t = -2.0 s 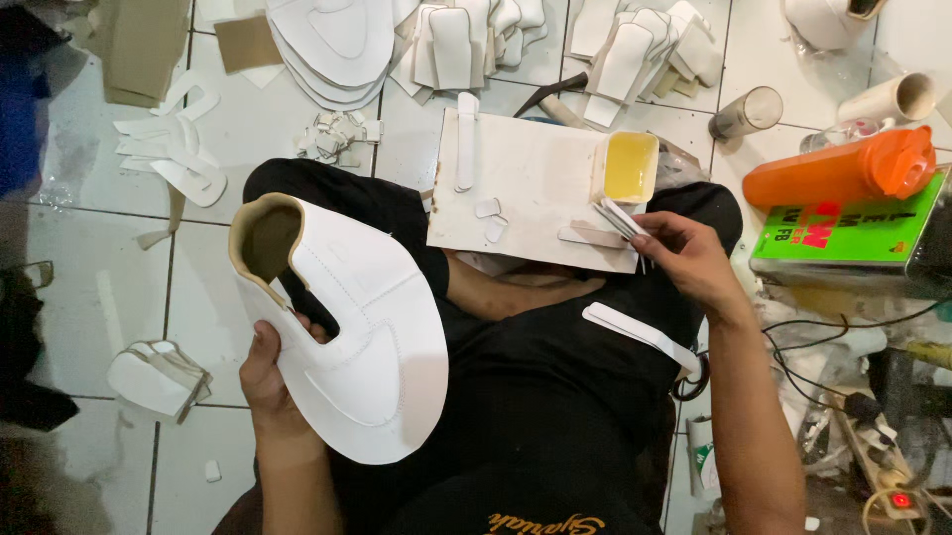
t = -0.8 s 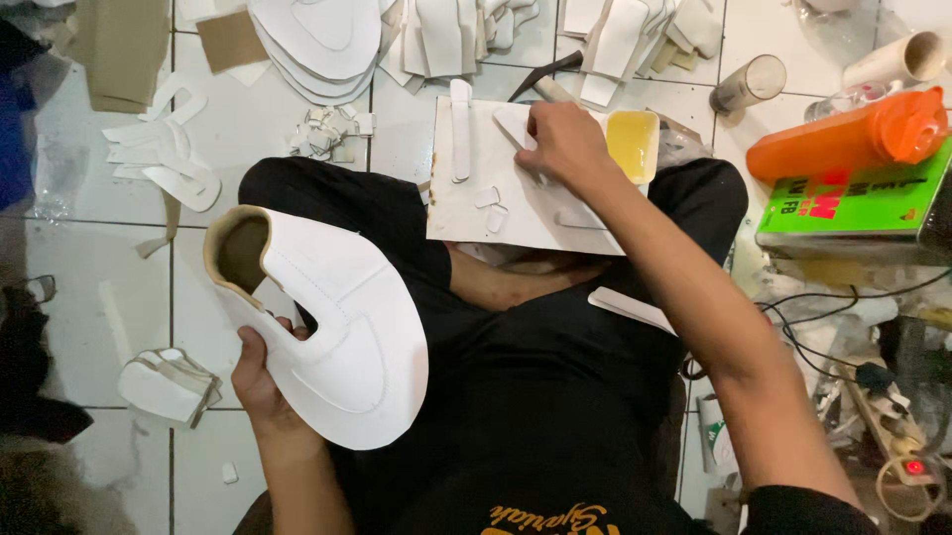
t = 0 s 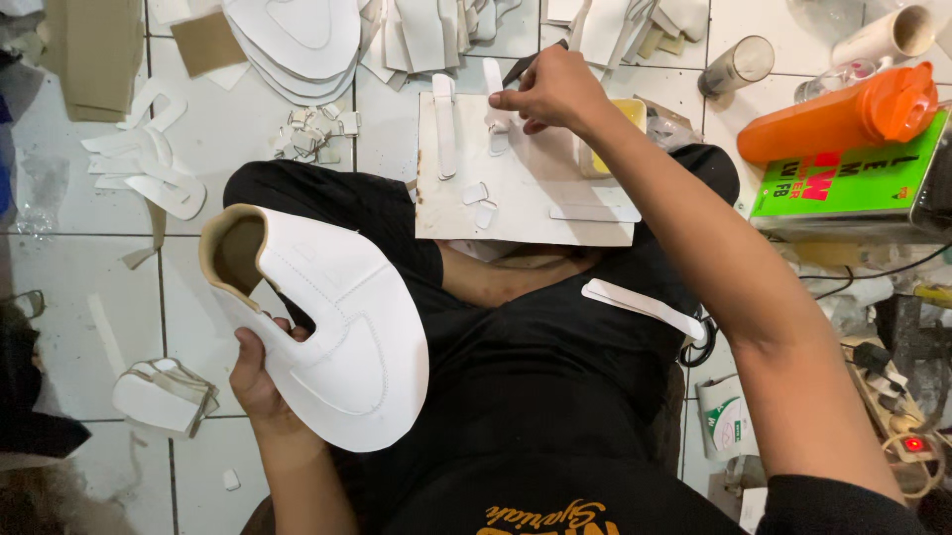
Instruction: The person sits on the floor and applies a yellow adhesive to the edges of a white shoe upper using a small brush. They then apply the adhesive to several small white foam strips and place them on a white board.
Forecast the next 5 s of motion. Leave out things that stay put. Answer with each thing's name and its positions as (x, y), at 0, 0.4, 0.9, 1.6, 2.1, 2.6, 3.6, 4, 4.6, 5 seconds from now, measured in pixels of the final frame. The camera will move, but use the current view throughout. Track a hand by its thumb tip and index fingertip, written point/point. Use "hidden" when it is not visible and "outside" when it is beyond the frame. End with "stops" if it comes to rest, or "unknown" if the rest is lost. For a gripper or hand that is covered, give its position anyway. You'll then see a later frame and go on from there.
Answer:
white shoe upper: (324, 327) (319, 331) (316, 336) (358, 356) (359, 354) (353, 352) (393, 276) (349, 280) (357, 328) (389, 295)
white foam strip: (495, 101) (486, 101) (484, 98) (488, 129) (508, 94) (472, 113) stops
left hand: (243, 336)/(282, 336) (232, 345)/(266, 340) (233, 356)/(271, 346) (282, 360)/(310, 353) (282, 356)/(307, 348) (275, 356)/(304, 340) (282, 271)/(351, 225) (258, 294)/(289, 240) (257, 309)/(296, 276) (301, 271)/(328, 241)
right hand: (492, 110)/(538, 118) (482, 125)/(509, 96) (467, 132)/(493, 80) (507, 128)/(508, 127) (494, 98)/(520, 103) (462, 127)/(491, 118) (650, 240)/(650, 233) (600, 228)/(602, 221) (778, 216)/(776, 216) (773, 245)/(774, 245)

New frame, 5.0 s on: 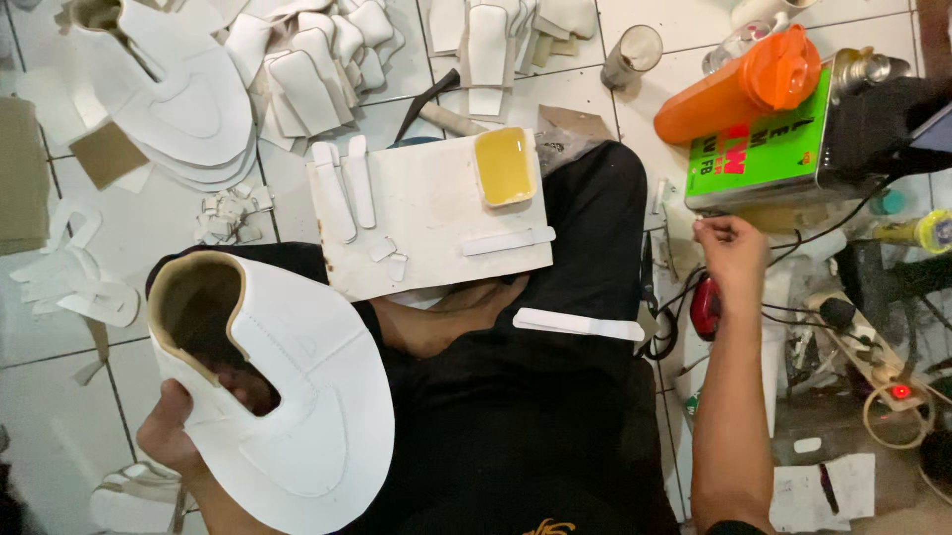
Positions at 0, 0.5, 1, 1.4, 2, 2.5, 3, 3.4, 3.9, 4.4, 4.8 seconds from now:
white shoe upper: (283, 389) (299, 402) (335, 388) (345, 388) (325, 389) (345, 377) (375, 388) (371, 425) (364, 432) (368, 435) (367, 439)
small white glue brush: hidden (684, 182) (518, 163) (502, 165) (524, 210) (529, 215) (598, 385) (442, 444) (440, 446) (421, 457) (424, 438)
left hand: (173, 396)/(206, 354) (186, 409)/(233, 374) (237, 381)/(300, 345) (259, 383)/(317, 341) (234, 390)/(293, 339) (284, 368)/(321, 325) (346, 385)/(372, 342) (369, 447)/(400, 393) (365, 460)/(393, 394) (367, 450)/(399, 402) (368, 452)/(399, 398)
right hand: (698, 231)/(700, 231) (679, 194)/(685, 200) (512, 179)/(515, 164) (496, 179)/(497, 170) (518, 220)/(522, 207) (529, 220)/(533, 216) (599, 426)/(612, 376) (439, 462)/(445, 437) (437, 461)/(439, 440) (421, 473)/(417, 455) (422, 455)/(418, 438)

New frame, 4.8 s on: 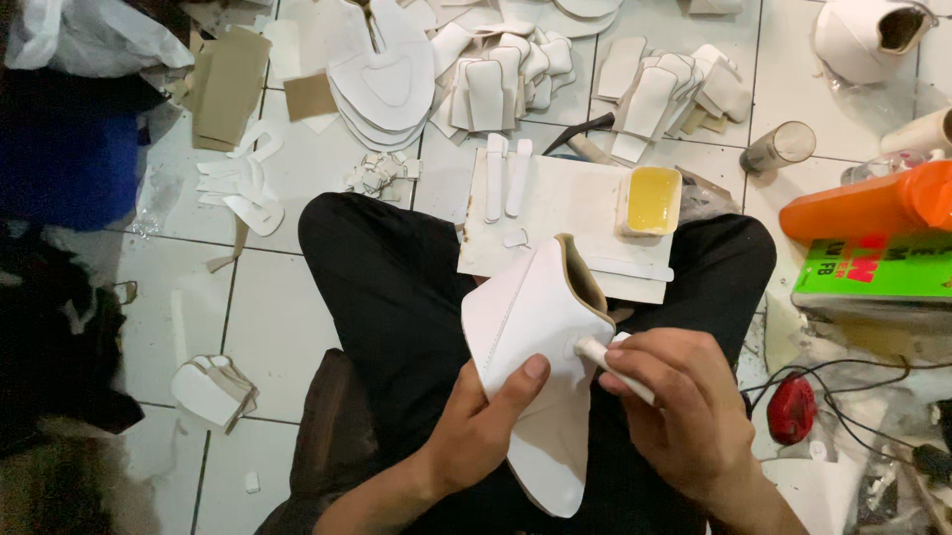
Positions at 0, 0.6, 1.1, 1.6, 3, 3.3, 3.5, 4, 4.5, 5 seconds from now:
white shoe upper: (535, 366) (539, 377) (543, 369) (544, 371) (545, 382) (530, 394) (523, 394) (529, 311) (512, 270) (510, 280)
small white glue brush: (616, 369) (886, 409) (663, 401) (583, 368) (632, 367) (666, 349) (697, 333) (745, 262) (675, 359) (599, 357)
left hand: (543, 372)/(567, 343) (512, 331)/(532, 311) (514, 328)/(533, 322) (527, 339)/(544, 348) (509, 329)/(522, 324) (498, 308)/(539, 304) (505, 290)/(558, 317) (475, 312)/(552, 283) (520, 336)/(532, 288) (538, 346)/(540, 306)
right hand: (608, 383)/(611, 367) (944, 444)/(913, 408) (648, 415)/(686, 399) (603, 391)/(599, 369) (656, 377)/(644, 361) (926, 355)/(905, 326) (730, 353)/(730, 323) (767, 285)/(769, 278) (670, 373)/(694, 349) (584, 373)/(603, 358)

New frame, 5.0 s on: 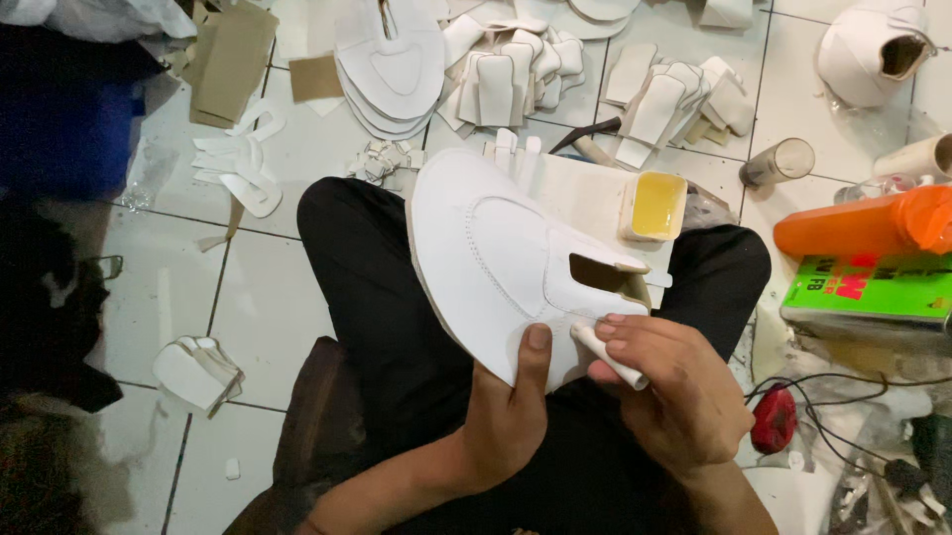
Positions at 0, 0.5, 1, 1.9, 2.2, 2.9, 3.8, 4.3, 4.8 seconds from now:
white shoe upper: (521, 275) (521, 276) (533, 278) (536, 279) (524, 276) (520, 280) (488, 261) (479, 254) (484, 255)
small white glue brush: (610, 355) (604, 356) (609, 362) (730, 381) (680, 375) (632, 370) (702, 200) (668, 201) (665, 240)
left hand: (546, 342)/(548, 303) (544, 345)/(555, 312) (545, 339)/(566, 324) (563, 365)/(556, 314) (572, 380)/(581, 334) (578, 382)/(587, 338) (528, 347)/(523, 306) (516, 336)/(508, 297) (521, 337)/(514, 297)
right hand: (594, 370)/(614, 356) (590, 367)/(608, 360) (594, 374)/(607, 367) (733, 403)/(754, 387) (681, 374)/(697, 383) (631, 383)/(634, 375) (702, 207)/(713, 202) (653, 213)/(667, 209) (663, 250)/(676, 243)

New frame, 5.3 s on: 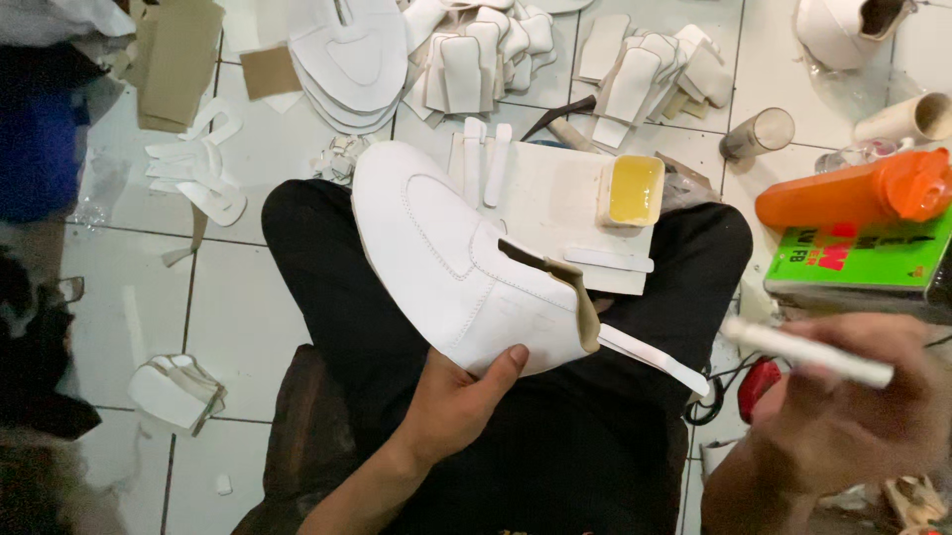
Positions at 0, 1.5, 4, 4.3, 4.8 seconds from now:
white shoe upper: (464, 265) (479, 277) (595, 25) stops
white shoe upper: (348, 45) (348, 45) outside (431, 160) (443, 356)
small white glue brush: (808, 352) (586, 366) (829, 296) (852, 328) (646, 183)
left hand: (522, 359)/(516, 308) (539, 377)/(541, 332) outside (329, 134)/(373, 92) (345, 351)/(415, 286)
right hand: (786, 355)/(815, 343) (588, 376)/(595, 358) (878, 296)/(853, 293) (878, 335)/(871, 318) (640, 196)/(649, 182)

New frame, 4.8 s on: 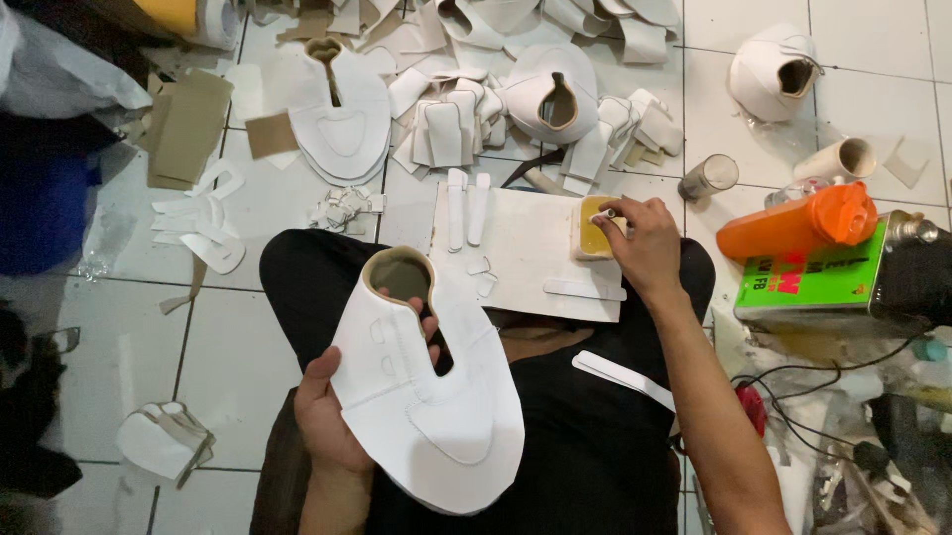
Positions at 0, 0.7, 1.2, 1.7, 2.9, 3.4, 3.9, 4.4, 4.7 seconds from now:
white shoe upper: (428, 380) (435, 361) (443, 368) (487, 368) (474, 378) (479, 384) (479, 379) (473, 376) (471, 378)
small white glue brush: (602, 217) (621, 256) (625, 262) (582, 389) (539, 395) (542, 391) (599, 438) (520, 396) (517, 397)
left hand: (338, 362)/(399, 307) (361, 337)/(434, 302) (386, 339)/(462, 313) (474, 370)/(495, 345) (480, 391)/(501, 364) (475, 390)/(497, 362) (446, 357)/(469, 327) (457, 369)/(478, 348) (456, 372)/(476, 353)
right hand: (598, 228)/(605, 216) (617, 265)/(626, 258) (629, 269)/(637, 263) (582, 401)/(594, 392) (538, 401)/(546, 392) (549, 399)/(554, 389) (606, 456)/(626, 429) (538, 428)/(533, 411) (539, 427)/(528, 412)

